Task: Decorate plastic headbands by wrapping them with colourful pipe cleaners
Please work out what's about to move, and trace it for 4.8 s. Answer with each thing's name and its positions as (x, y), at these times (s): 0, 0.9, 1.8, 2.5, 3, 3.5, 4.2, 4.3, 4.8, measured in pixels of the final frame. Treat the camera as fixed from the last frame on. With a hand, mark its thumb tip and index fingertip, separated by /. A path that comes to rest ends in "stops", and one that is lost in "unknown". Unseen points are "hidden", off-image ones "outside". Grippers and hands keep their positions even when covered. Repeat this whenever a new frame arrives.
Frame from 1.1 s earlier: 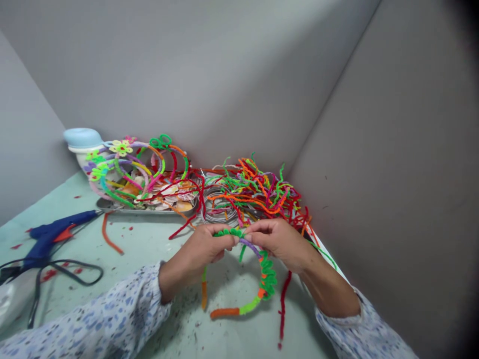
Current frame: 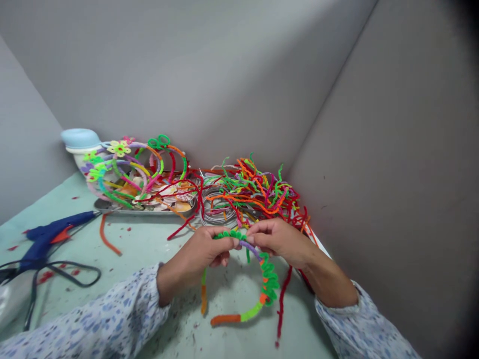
multicoloured headband with green pipe cleaner loops: (256, 254) (257, 255) (259, 257) (260, 261) (263, 249) (263, 244) (259, 250) stops
left hand: (238, 243)/(239, 249) (242, 245)/(244, 244) (243, 245)/(245, 249) (243, 249)/(246, 252) (243, 239)/(235, 242) (242, 236)/(234, 238) (237, 242)/(233, 244) stops
right hand: (249, 240)/(246, 244) (248, 241)/(243, 242) (249, 238)/(247, 244) (252, 242)/(253, 253) unknown

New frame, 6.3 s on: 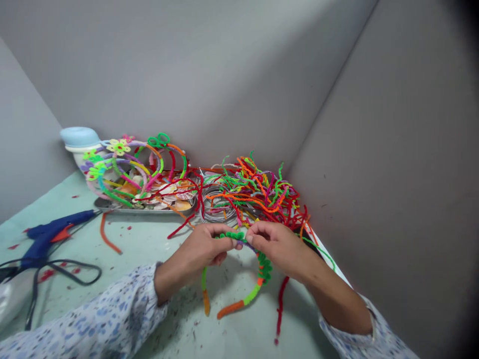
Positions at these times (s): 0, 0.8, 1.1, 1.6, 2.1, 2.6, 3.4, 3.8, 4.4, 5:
right hand: (248, 238)/(248, 247) (250, 247)/(252, 252) (250, 246)/(252, 253) (249, 234)/(248, 242) (251, 236)/(245, 240) (252, 241)/(243, 245) (249, 246)/(243, 250) (252, 250)/(249, 257) (246, 240)/(245, 245) (251, 240)/(250, 243)

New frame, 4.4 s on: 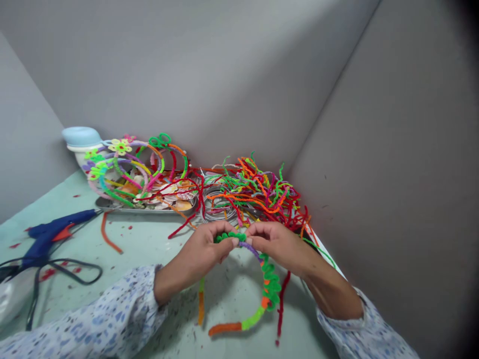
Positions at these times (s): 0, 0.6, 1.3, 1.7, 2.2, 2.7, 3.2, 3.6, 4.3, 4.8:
left hand: (241, 240)/(239, 242) (243, 240)/(248, 238) (243, 240)/(246, 240) (242, 245)/(241, 249) (240, 244)/(240, 250) (240, 241)/(239, 247) (238, 241)/(241, 246) (239, 239)/(239, 245) (243, 241)/(243, 233) (238, 234)/(236, 232)
right hand: (246, 241)/(246, 246) (251, 241)/(250, 244) (248, 248)/(245, 249) (249, 249)/(250, 251) (247, 248)/(247, 251) (247, 246)/(246, 250) (245, 248)/(244, 244) (249, 246)/(244, 243) (249, 248)/(243, 243) (250, 236)/(246, 232)

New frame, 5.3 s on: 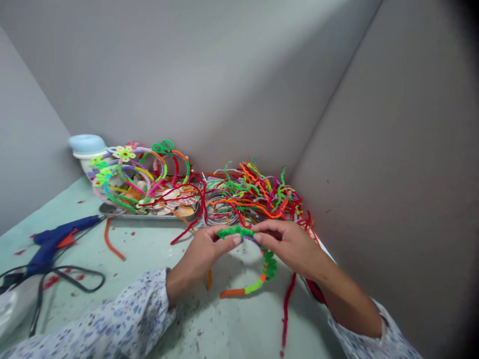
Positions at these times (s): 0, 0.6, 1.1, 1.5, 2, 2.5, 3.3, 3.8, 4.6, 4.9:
multicoloured headband with green pipe cleaner loops: (263, 251) (262, 250) (263, 253) (263, 253) (263, 251) (262, 251) (263, 254) (265, 257) (269, 265) (268, 267)
left hand: (242, 238)/(242, 240) (242, 238)/(242, 241) (244, 241)/(242, 244) (244, 241)/(240, 249) (243, 240)/(241, 247) (243, 241)/(244, 246) (244, 241)/(243, 246) (244, 243)/(244, 248) (246, 246)/(245, 253) (247, 246)/(248, 252)
right hand: (255, 236)/(247, 234) (256, 234)/(255, 239) (256, 239)/(256, 242) (258, 238)/(259, 244) (261, 240)/(262, 242) (260, 241)/(260, 242) (257, 242)/(257, 245) (258, 239)/(251, 242) (254, 242)/(248, 243) (255, 242)/(250, 247)

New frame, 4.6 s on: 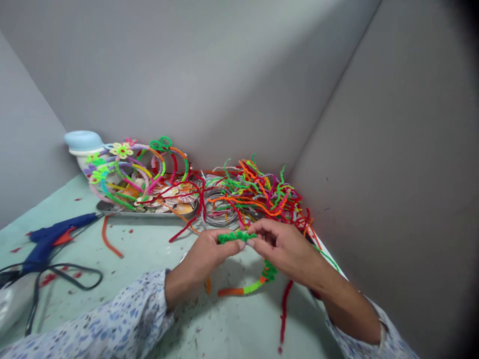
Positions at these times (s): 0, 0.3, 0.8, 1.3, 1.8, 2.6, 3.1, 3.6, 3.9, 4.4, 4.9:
multicoloured headband with green pipe cleaner loops: (267, 263) (267, 265) (266, 266) (262, 250) (262, 252) (261, 254) (260, 252) (259, 251) (257, 247) (258, 241) (258, 242)
left hand: (245, 244)/(244, 251) (246, 244)/(247, 250) (244, 242)/(243, 251) (243, 240)/(239, 251) (242, 240)/(237, 250) (240, 239)/(231, 250) (239, 238)/(231, 248) (239, 238)/(226, 249) (237, 235)/(223, 246) (235, 234)/(219, 244) (236, 234)/(219, 242)
right hand: (253, 240)/(247, 241) (253, 240)/(249, 245) (254, 240)/(250, 244) (262, 238)/(255, 242) (262, 243)/(259, 245) (260, 243)/(254, 247) (262, 241)/(253, 241) (261, 239)/(257, 246) (262, 234)/(252, 235) (256, 226)/(252, 230) (254, 231)/(252, 236)

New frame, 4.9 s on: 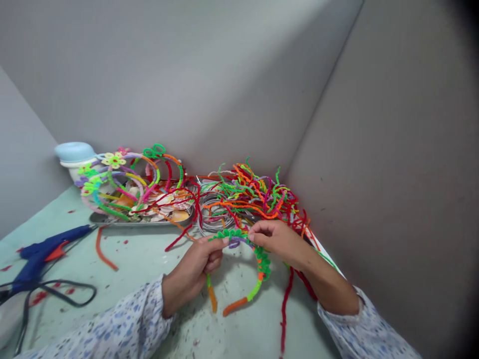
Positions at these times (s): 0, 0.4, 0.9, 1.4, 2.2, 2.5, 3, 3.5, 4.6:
multicoloured headband with green pipe cleaner loops: (254, 247) (254, 248) (259, 250) (257, 260) (255, 263) (255, 265) (255, 264) (254, 262) (250, 266)
left hand: (231, 240)/(214, 250) (231, 240)/(224, 251) (230, 234)/(232, 226) (232, 239)/(233, 242) (232, 245)/(232, 250) (233, 245)/(233, 246) (234, 252)/(233, 250) (235, 245)/(235, 245) (230, 248)/(231, 250)
right hand: (249, 236)/(248, 241) (248, 237)/(243, 239) (248, 240)/(244, 235) (239, 246)/(235, 238) (238, 244)/(236, 246) (239, 246)/(236, 250) (242, 246)/(239, 251) (240, 245)/(236, 248) (237, 249)/(228, 249)

